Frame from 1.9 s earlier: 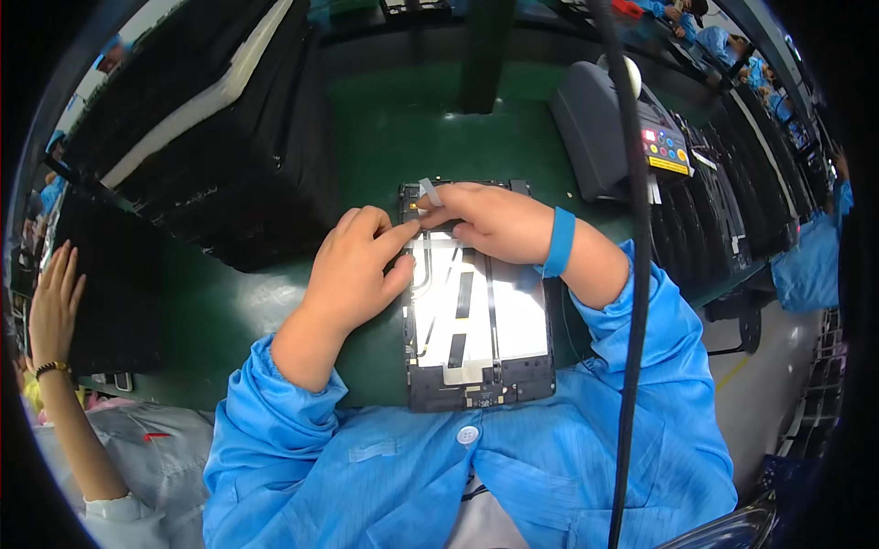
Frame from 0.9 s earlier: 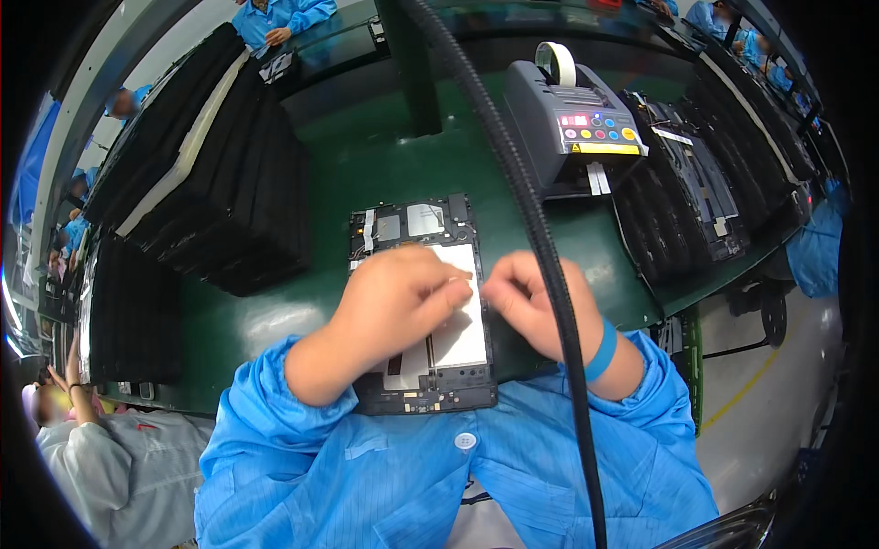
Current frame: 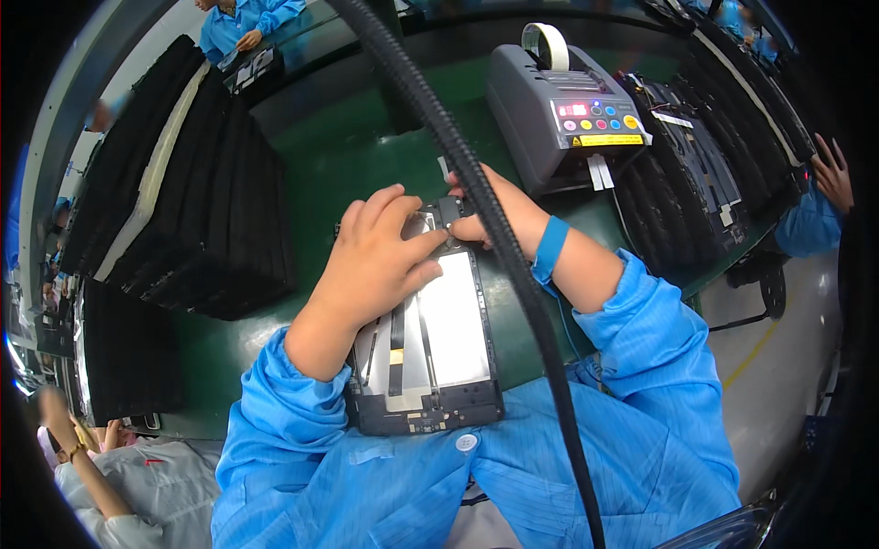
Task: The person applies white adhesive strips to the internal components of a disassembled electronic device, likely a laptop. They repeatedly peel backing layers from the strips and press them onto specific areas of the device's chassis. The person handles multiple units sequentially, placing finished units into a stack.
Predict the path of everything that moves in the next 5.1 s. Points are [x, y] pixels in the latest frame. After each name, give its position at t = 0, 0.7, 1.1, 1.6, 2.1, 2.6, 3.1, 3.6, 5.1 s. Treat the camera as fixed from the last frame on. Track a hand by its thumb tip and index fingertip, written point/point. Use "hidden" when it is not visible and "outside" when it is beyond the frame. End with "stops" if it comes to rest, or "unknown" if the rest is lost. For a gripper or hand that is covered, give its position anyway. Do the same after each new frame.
short white adhesive strip: [445, 167] [444, 245] [448, 237] [448, 239] [449, 235] [450, 232] [453, 236] [451, 236] [458, 227]
left hand: [429, 271]/[438, 238] [427, 256]/[434, 234] [434, 241]/[433, 232] [432, 239]/[429, 234] [423, 243]/[440, 243] [418, 245]/[442, 243] [428, 243]/[442, 228] [420, 236]/[430, 225] [401, 367]/[368, 317]
right hand: [451, 229]/[450, 185] [455, 234]/[468, 237] [455, 230]/[467, 234] [455, 232]/[467, 233] [456, 235]/[475, 234] [467, 225]/[497, 218] [460, 230]/[482, 227] [458, 226]/[475, 228] [466, 216]/[477, 218]

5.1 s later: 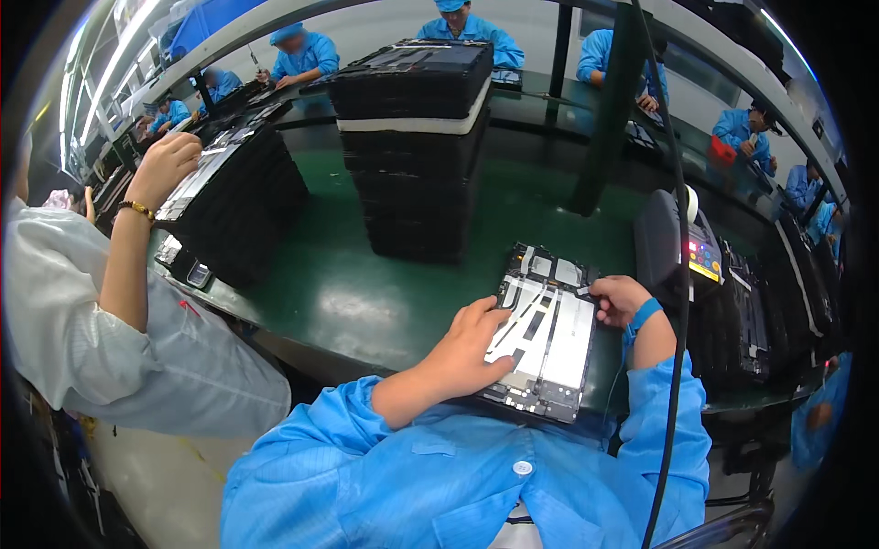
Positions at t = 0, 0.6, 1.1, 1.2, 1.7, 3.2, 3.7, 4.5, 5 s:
black tablet chassis with silver panel: [544, 329] [535, 331] [534, 334] [534, 334] [539, 331] [408, 28] [435, 48] [357, 55] [279, 104]
tall stack of black chassis with white foam layer: [415, 158] [415, 158] [415, 158] [415, 158] [415, 158] [415, 158] [428, 146] [350, 151] [301, 216]
left hand: [506, 360]/[504, 311] [485, 356]/[492, 311] [482, 358]/[491, 315] [482, 358]/[491, 315] [479, 380]/[479, 316] [357, 49]/[356, 27] [354, 200]/[381, 199] [301, 217]/[327, 213] [349, 343]/[360, 338]
right hand: [589, 287]/[595, 292] [582, 284]/[583, 293] [580, 286]/[584, 295] [579, 285]/[583, 294] [598, 299]/[597, 301] [463, 27]/[487, 25] [498, 199]/[479, 206] [427, 208]/[404, 212] [391, 319]/[394, 289]

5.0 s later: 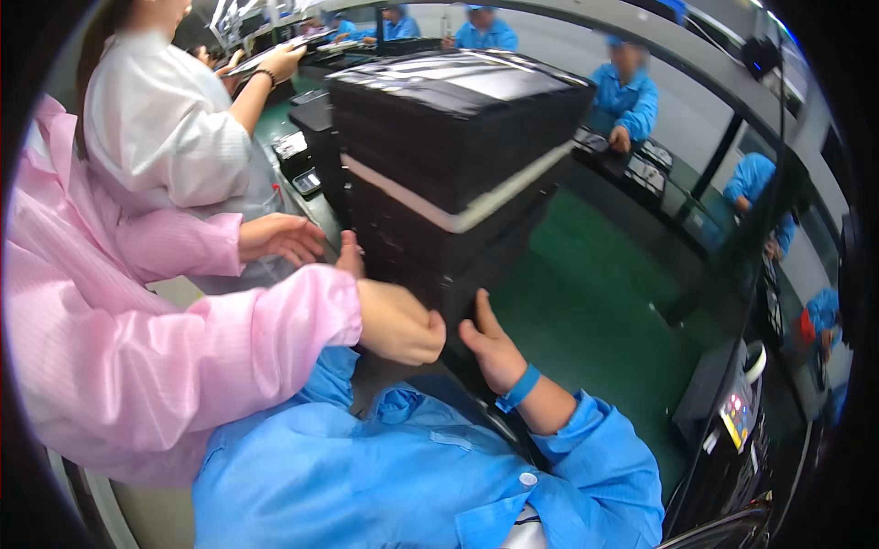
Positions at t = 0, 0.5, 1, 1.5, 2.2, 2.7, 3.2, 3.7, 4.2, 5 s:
tall stack of black chassis with white foam layer: [446, 192] [548, 342] [548, 342] [548, 342] hidden hidden hidden hidden hidden hidden
short stack of black chassis: [721, 492] [721, 492] [721, 492] [719, 489] [766, 498] [651, 392] [607, 387] [571, 374] [570, 374] [564, 360]
black tablet chassis with silver panel: [740, 492] [740, 492] [740, 492] [736, 488] hidden [667, 377] [617, 382] [576, 368] [576, 370] [568, 356]
tall stack of black chassis with white foam layer: [781, 497] [781, 497] [781, 497] [781, 497] [781, 497] [781, 497] [781, 497] [781, 497] [772, 499] [754, 499]
left hand: [412, 318]/[425, 320] [478, 420]/[487, 413] [672, 503]/[685, 490] [705, 489]/[694, 490] [734, 526]/[741, 472] [588, 377]/[591, 353] [534, 369]/[544, 363] [515, 334]/[521, 320] [517, 344]/[521, 326] [507, 334]/[506, 318]
right hand: [461, 319]/[476, 294] [540, 351]/[554, 314] outside outside/[722, 530] unknown

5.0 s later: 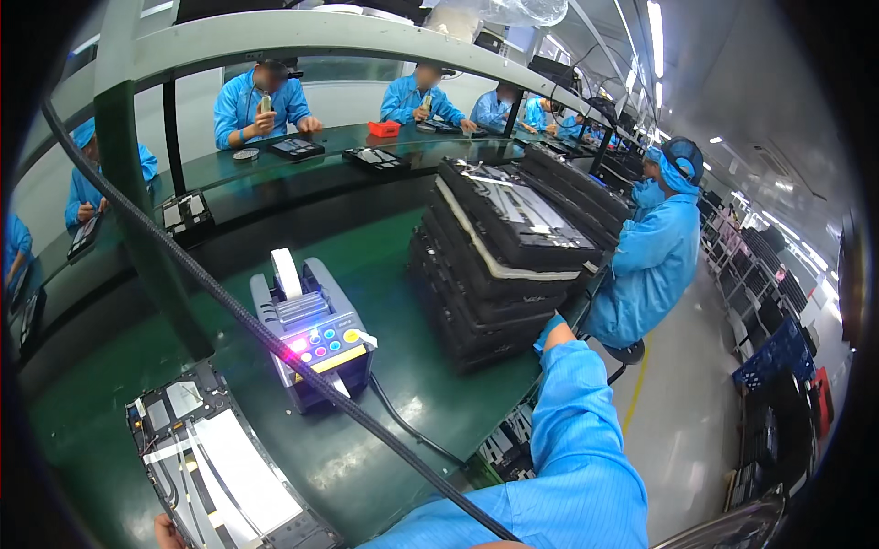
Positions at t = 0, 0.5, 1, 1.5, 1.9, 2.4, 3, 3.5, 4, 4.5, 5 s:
short stack of black chassis: [220, 480] [228, 477] [250, 485] [264, 474] [254, 488] [233, 503] [241, 496] [240, 502] [243, 503] [238, 505] [232, 507]
black tablet chassis with silver panel: [217, 474] [223, 472] [243, 472] [259, 458] [249, 476] [226, 494] [235, 485] [234, 491] [237, 492] [232, 495] [226, 499]
tall stack of black chassis with white foam layer: [497, 264] [436, 277] [416, 294] stops
left hand: [187, 521]/[174, 513] [189, 527]/[177, 515] [165, 510]/[167, 488] [173, 470]/[171, 440] [162, 491]/[169, 443] [161, 523]/[158, 455] [158, 507]/[161, 446] [171, 531]/[156, 452] [169, 525]/[164, 461] [174, 532]/[159, 461] [179, 538]/[160, 468]
right hand: [543, 301]/[529, 301] [513, 299]/[499, 297] [561, 395]/[551, 388] [275, 417]/[250, 431] [250, 426]/[236, 405] unknown

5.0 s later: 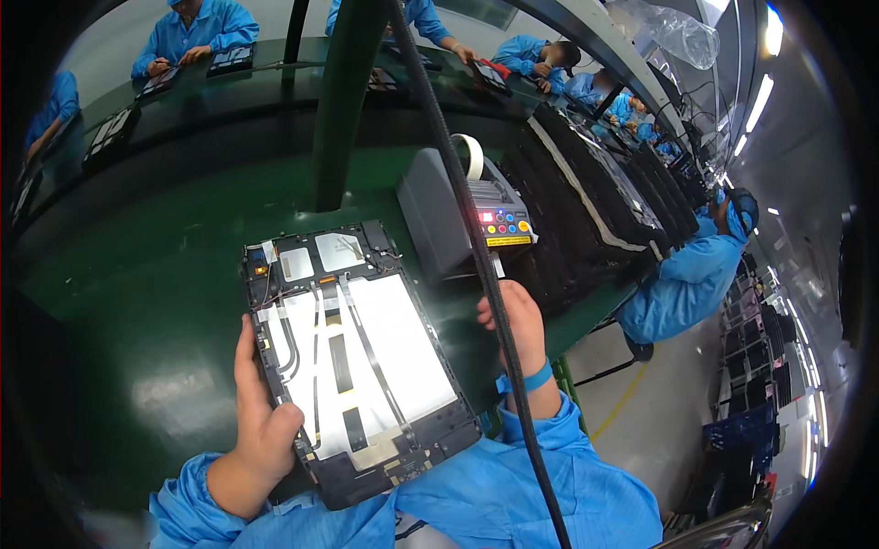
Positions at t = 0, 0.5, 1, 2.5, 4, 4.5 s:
long white adhesive strip: [497, 275] [492, 284] [360, 393] [317, 303] stops
short white adhesive strip: hidden hidden hidden [269, 254] [289, 262] [277, 256]
short white adhesive strip: hidden hidden hidden [280, 219] [295, 190] [308, 254]
left hand: [289, 406]/[254, 316] [294, 397]/[245, 318] [336, 431]/[323, 429] [280, 337]/[276, 296] stops
right hand: [499, 283]/[485, 288] [486, 298]/[471, 314] [376, 393]/[357, 370] [298, 253]/[288, 243] [300, 245]/[310, 222] [332, 306]/[292, 276]

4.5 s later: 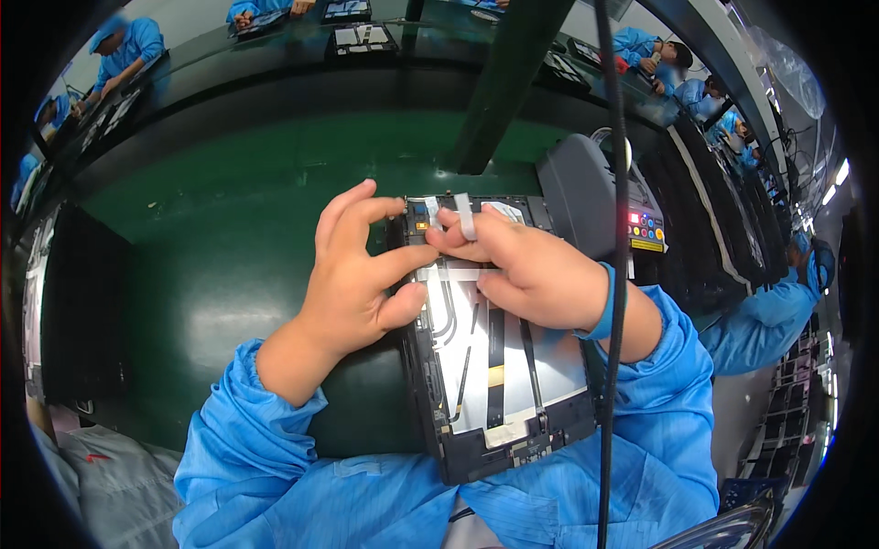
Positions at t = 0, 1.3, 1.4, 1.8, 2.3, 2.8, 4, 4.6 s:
black tablet chassis with silver panel: [497, 335] [497, 335] [497, 335] [497, 335] [497, 335] [497, 335] [497, 335] [430, 340]
short white adhesive strip: [434, 213] hidden hidden hidden hidden hidden hidden [346, 158]
short white adhesive strip: [466, 217] [566, 182] [558, 175] [514, 166] [526, 174] hidden [528, 219] [528, 219]
left hand: [423, 293]/[419, 250] [504, 257]/[527, 236] [503, 257]/[526, 235] [502, 265]/[525, 232] [517, 282]/[528, 225] [509, 278]/[513, 222] [503, 233]/[467, 170] [359, 328]/[303, 218]
right hand: [484, 275]/[448, 236] [571, 241]/[571, 211] [562, 234]/[564, 202] [521, 228]/[516, 183] [525, 224]/[521, 192] [541, 220]/[541, 220] [554, 232]/[559, 224] [627, 350]/[554, 252]

